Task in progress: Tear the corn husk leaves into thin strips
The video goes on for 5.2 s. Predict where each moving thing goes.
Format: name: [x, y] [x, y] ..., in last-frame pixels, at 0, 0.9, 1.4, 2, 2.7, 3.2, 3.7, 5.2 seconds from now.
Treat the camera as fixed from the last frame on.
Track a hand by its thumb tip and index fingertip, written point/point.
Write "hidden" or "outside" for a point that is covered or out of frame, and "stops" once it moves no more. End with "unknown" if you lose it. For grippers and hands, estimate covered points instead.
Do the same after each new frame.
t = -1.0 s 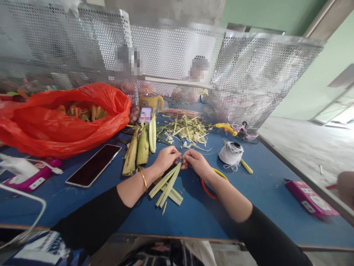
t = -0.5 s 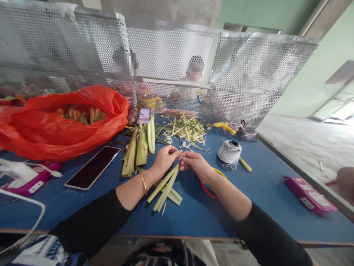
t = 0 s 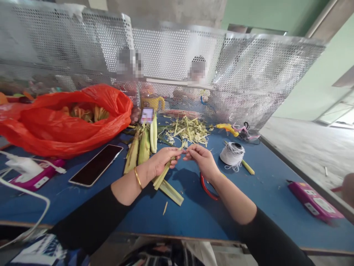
bundle of pale corn husk strips: [165, 171] [169, 144] [168, 141] [169, 141] [167, 139] [173, 146] [180, 155] [185, 140]
red and yellow scissors: [206, 185] [205, 172] [205, 185] [204, 184] [204, 175] [205, 174] [201, 166] [201, 166]
left hand: [189, 152]/[183, 155] [179, 146]/[172, 151] [176, 143]/[170, 150] [174, 143]/[169, 150] [176, 142]/[173, 146] unknown
right hand: [187, 150]/[187, 152] [218, 185]/[211, 173] [212, 189]/[194, 176] [204, 163]/[184, 177] [195, 160]/[188, 171] [205, 173]/[205, 172] [175, 149]/[177, 154] [188, 145]/[190, 148]

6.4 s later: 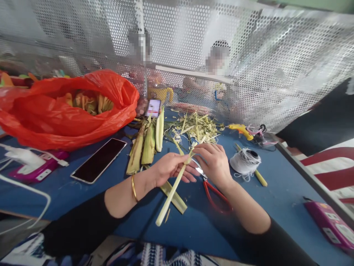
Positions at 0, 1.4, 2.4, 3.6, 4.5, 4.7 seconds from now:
bundle of pale corn husk strips: [186, 163] [182, 159] [188, 172] [192, 168] [176, 151] [179, 156]
left hand: [191, 155]/[197, 168] [181, 150]/[191, 151] [202, 171]/[200, 181] [202, 171]/[201, 183] [180, 148]/[187, 152] [181, 149]/[188, 154]
right hand: [198, 153]/[192, 153] [182, 173]/[177, 173] [194, 157]/[198, 163] [203, 145]/[203, 152] [183, 168]/[187, 176] [179, 170]/[180, 179]

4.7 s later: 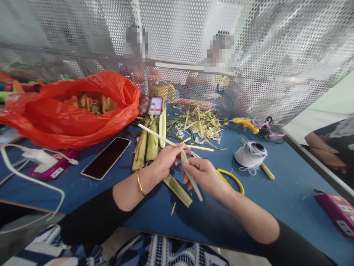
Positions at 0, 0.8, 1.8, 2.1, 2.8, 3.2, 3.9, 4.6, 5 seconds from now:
bundle of pale corn husk strips: [182, 151] [195, 163] [179, 151] [177, 150] [179, 148] [183, 170] [175, 147] [191, 151] [189, 151]
left hand: [184, 144]/[191, 149] [204, 165]/[203, 173] [188, 139]/[190, 144] [190, 142]/[193, 150] [188, 143]/[190, 147] [199, 160]/[194, 164] [181, 140]/[186, 140] [193, 146]/[196, 149] [185, 145]/[191, 148]
right hand: [183, 165]/[183, 174] [193, 156]/[195, 165] [190, 164]/[188, 162] [196, 151]/[195, 151] [192, 158]/[184, 151] [189, 171]/[180, 170] [188, 163]/[182, 159] [197, 146]/[199, 150] [191, 150]/[193, 156]

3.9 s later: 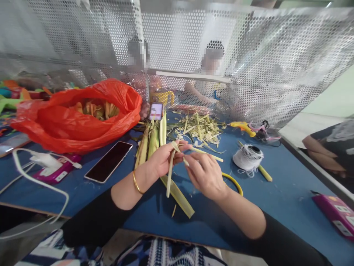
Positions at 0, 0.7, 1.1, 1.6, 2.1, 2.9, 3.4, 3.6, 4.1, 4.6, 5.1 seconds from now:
bundle of pale corn husk strips: [175, 150] [191, 154] [188, 154] [183, 158] [193, 155] [196, 151] [195, 150] [196, 150] [196, 152] [189, 152] [192, 155]
left hand: [181, 144]/[185, 143] [192, 149]/[195, 152] [184, 148]/[190, 151] [184, 149]/[188, 150] [197, 157]/[192, 165] [194, 155]/[195, 158] [198, 160]/[196, 151] [199, 160]/[196, 150] [199, 160]/[198, 153] [191, 150]/[183, 147] [196, 153]/[186, 149]
right hand: [187, 165]/[182, 161] [196, 149]/[198, 153] [190, 153]/[192, 158] [190, 165]/[184, 162] [195, 154]/[197, 160] [199, 151]/[202, 157] [196, 153]/[199, 157] [196, 152]/[198, 157] [193, 154]/[198, 161] [195, 161]/[190, 160] [205, 145]/[202, 151]

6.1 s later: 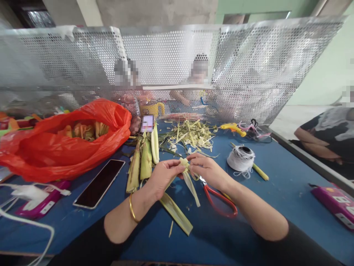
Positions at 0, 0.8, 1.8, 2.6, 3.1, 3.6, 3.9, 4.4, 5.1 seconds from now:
bundle of pale corn husk strips: [186, 168] [200, 191] [186, 165] [178, 159] [180, 163] [176, 162] [178, 163] [187, 167] [187, 167]
left hand: [191, 168]/[188, 166] [201, 195]/[203, 199] [190, 170]/[187, 169] [181, 164]/[181, 160] [183, 164]/[182, 164] [177, 159]/[178, 159] [182, 163]/[178, 163] [190, 170]/[186, 170] [189, 167]/[187, 165]
right hand: [189, 167]/[193, 177] [194, 149]/[202, 159] [189, 164]/[189, 163] [184, 170]/[187, 177] [181, 182]/[179, 189] [184, 162]/[190, 162] [182, 172]/[189, 181] [187, 157]/[193, 163] [185, 156]/[194, 167]

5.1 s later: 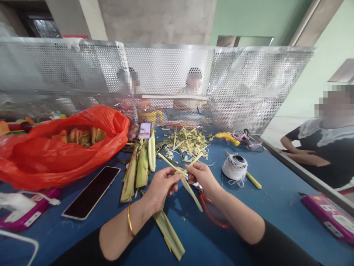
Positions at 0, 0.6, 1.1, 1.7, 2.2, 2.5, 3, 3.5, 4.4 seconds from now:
bundle of pale corn husk strips: [184, 175] [183, 176] [185, 188] [190, 199] [179, 179] [178, 172] [176, 169] [175, 174] [173, 171]
left hand: [186, 175]/[183, 173] [187, 180]/[183, 179] [187, 189]/[187, 192] [195, 191]/[192, 197] [185, 175]/[182, 178] [180, 170]/[180, 172] [182, 173]/[179, 171] [180, 174]/[179, 171] [184, 173]/[179, 169]
right hand: [182, 164]/[190, 175] [185, 163]/[190, 175] [184, 168]/[189, 177] [182, 166]/[184, 174] [185, 179]/[190, 184] [191, 166]/[189, 169] [176, 185]/[174, 186] [172, 199]/[177, 202] [185, 182]/[191, 191]

